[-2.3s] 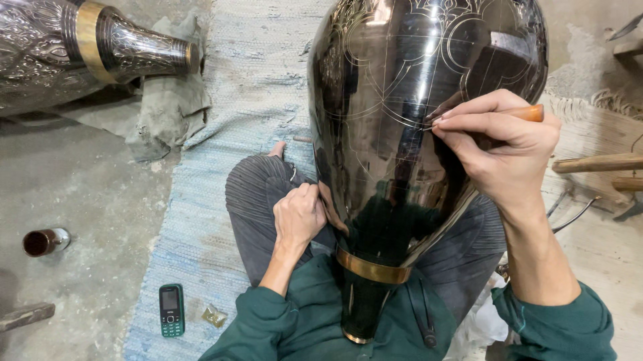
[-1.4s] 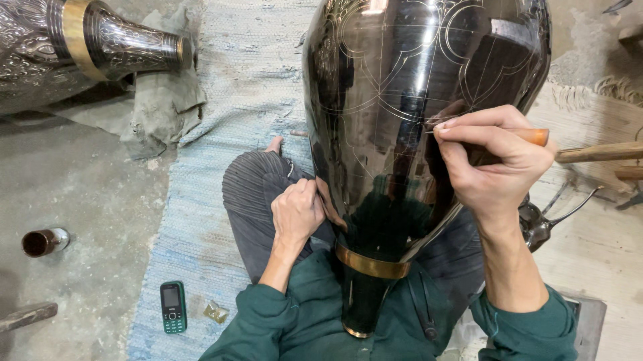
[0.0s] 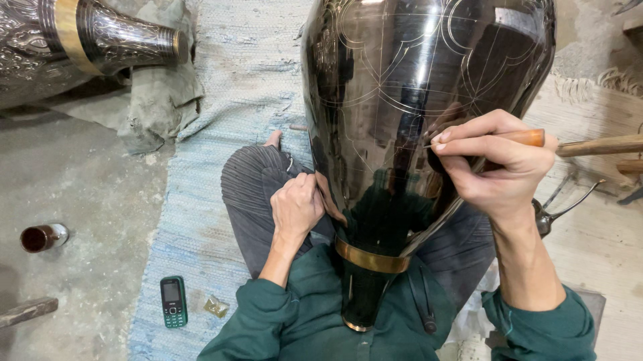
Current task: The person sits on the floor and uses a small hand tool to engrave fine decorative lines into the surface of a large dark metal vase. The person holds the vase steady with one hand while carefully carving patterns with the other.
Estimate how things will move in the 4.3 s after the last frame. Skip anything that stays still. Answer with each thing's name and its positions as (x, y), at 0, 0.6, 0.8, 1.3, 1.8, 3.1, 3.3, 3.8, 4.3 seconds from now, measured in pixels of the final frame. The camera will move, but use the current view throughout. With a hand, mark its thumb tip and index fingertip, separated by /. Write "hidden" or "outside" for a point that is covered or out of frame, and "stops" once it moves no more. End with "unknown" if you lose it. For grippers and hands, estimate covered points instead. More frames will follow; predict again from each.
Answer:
large dark metal vase with brass band: (412, 115) (411, 116) (411, 116) (410, 118) (407, 119) (402, 124) (403, 124) (400, 126) (399, 128)
engraving tool with orange wooden handle: (492, 141) (491, 127) (494, 130) (490, 164) (488, 163) (495, 186) (494, 187) (503, 185) (501, 186)
right hand: (439, 142)/(442, 144) (444, 141)/(439, 143) (449, 141)/(450, 141) (440, 148)/(450, 156) (439, 154)/(446, 159) (447, 180)/(453, 185) (448, 183)/(456, 188) (473, 168)/(482, 177) (470, 167)/(479, 178)

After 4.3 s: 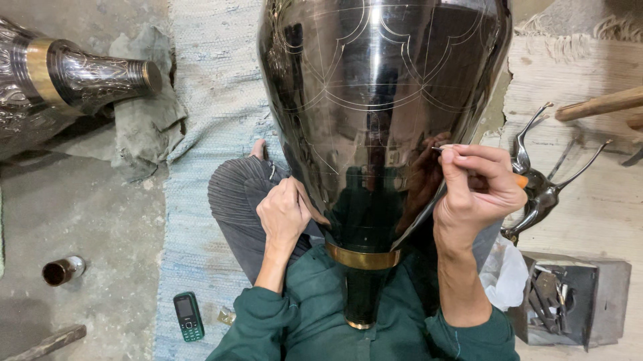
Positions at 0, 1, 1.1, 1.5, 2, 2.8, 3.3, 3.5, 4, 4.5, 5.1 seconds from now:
engraving tool with orange wooden handle: (481, 165) (463, 188) (460, 191) (452, 198) (452, 197) (499, 135) (498, 137) (497, 138) (503, 128) (516, 106) (464, 147)
left hand: (298, 190)/(296, 188) (298, 188)/(295, 189) (297, 189)/(295, 188) (297, 188)/(295, 187) (298, 189)/(295, 190) (307, 189)/(299, 192) (307, 188)/(300, 191) (307, 189)/(299, 192) (299, 184)/(280, 148) (283, 163)/(295, 170) (287, 178)/(291, 146)
right hand: (446, 149)/(456, 160) (429, 170)/(437, 180) (426, 173)/(434, 183) (415, 180)/(423, 190) (412, 181)/(421, 190) (473, 119)/(481, 119) (466, 122)/(479, 123) (461, 124)/(476, 125) (531, 87)/(497, 94) (502, 87)/(481, 109) (424, 135)/(442, 120)

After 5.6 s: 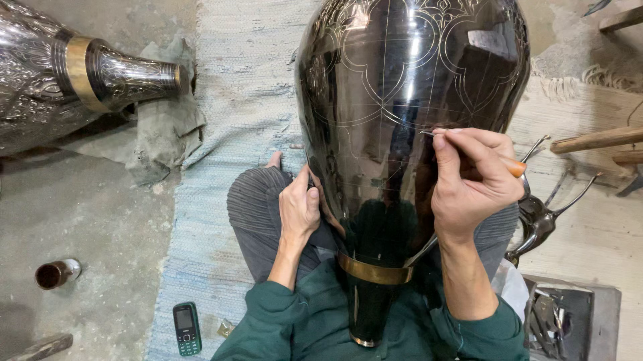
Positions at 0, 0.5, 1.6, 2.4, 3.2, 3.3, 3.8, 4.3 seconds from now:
engraving tool with orange wooden handle: (475, 151) (474, 153) (471, 158) (468, 173) (460, 180) (456, 178) (485, 125) (485, 125)
right hand: (437, 133)/(447, 130) (432, 134)/(444, 134) (427, 144)/(437, 146) (426, 154)/(433, 158) (417, 160)/(424, 166) (417, 159)/(422, 166) (437, 125)/(449, 121) (436, 124)/(440, 122)

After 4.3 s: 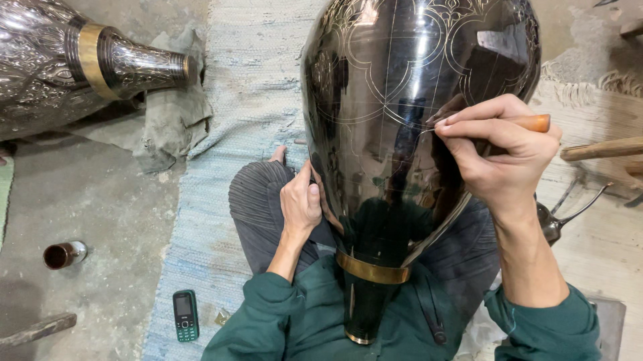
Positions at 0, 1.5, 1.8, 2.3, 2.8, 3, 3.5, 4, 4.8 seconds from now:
engraving tool with orange wooden handle: (490, 126) (487, 160) (487, 163) (489, 158) (490, 149) (489, 146) (492, 174) (489, 179) (489, 182)
right hand: (442, 123)/(445, 122) (438, 145)/(446, 154) (438, 153)/(445, 157) (440, 156)/(444, 160) (449, 161)/(446, 160) (452, 159)/(446, 162) (445, 168)/(456, 176) (446, 164)/(452, 176) (441, 173)/(449, 180)

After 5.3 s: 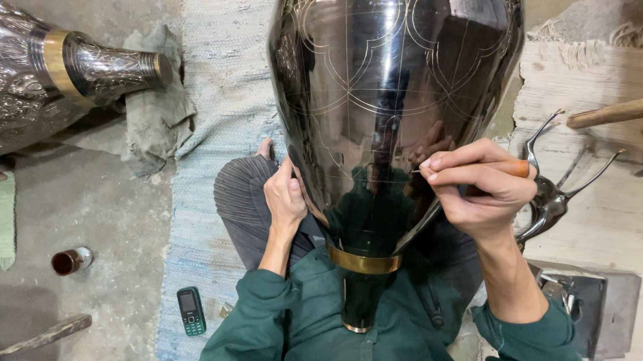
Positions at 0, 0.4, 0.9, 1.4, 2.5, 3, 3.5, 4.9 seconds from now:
engraving tool with orange wooden handle: (476, 169) (478, 177) (481, 185) (494, 176) (490, 183) (484, 190) (475, 199) hidden
right hand: (424, 166)/(433, 173) (429, 173)/(436, 180) (433, 180)/(443, 188) (460, 161)/(472, 169) (458, 164)/(468, 177) (452, 171)/(462, 184) (444, 180)/(451, 192) (501, 53)/(474, 49)

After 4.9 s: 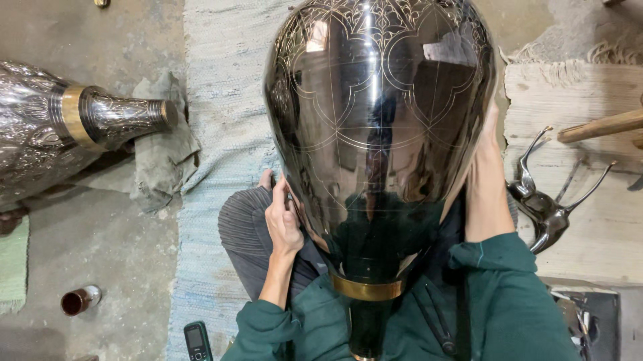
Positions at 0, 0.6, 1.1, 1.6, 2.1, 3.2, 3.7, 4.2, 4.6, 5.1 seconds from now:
engraving tool with orange wooden handle: hidden (517, 149) (464, 173) (459, 176) (455, 176) (454, 183) (453, 194) (447, 203) (444, 206) (440, 205)
left hand: (284, 213)/(284, 170) (286, 199)/(297, 197) (283, 204)/(291, 179) (282, 204)/(291, 179) (282, 204)/(291, 178) (283, 203)/(292, 180) (284, 204)/(295, 183) (284, 204)/(294, 182) (284, 203)/(295, 184) (283, 205)/(291, 178)
right hand: (482, 83)/(457, 80) (495, 135)/(502, 111) (425, 161)/(437, 154) (420, 157)/(429, 157) (414, 158)/(425, 162) (410, 168)/(419, 172) (411, 176)/(418, 180) (407, 183)/(414, 188) (405, 185)/(412, 190) (398, 189)/(405, 194)

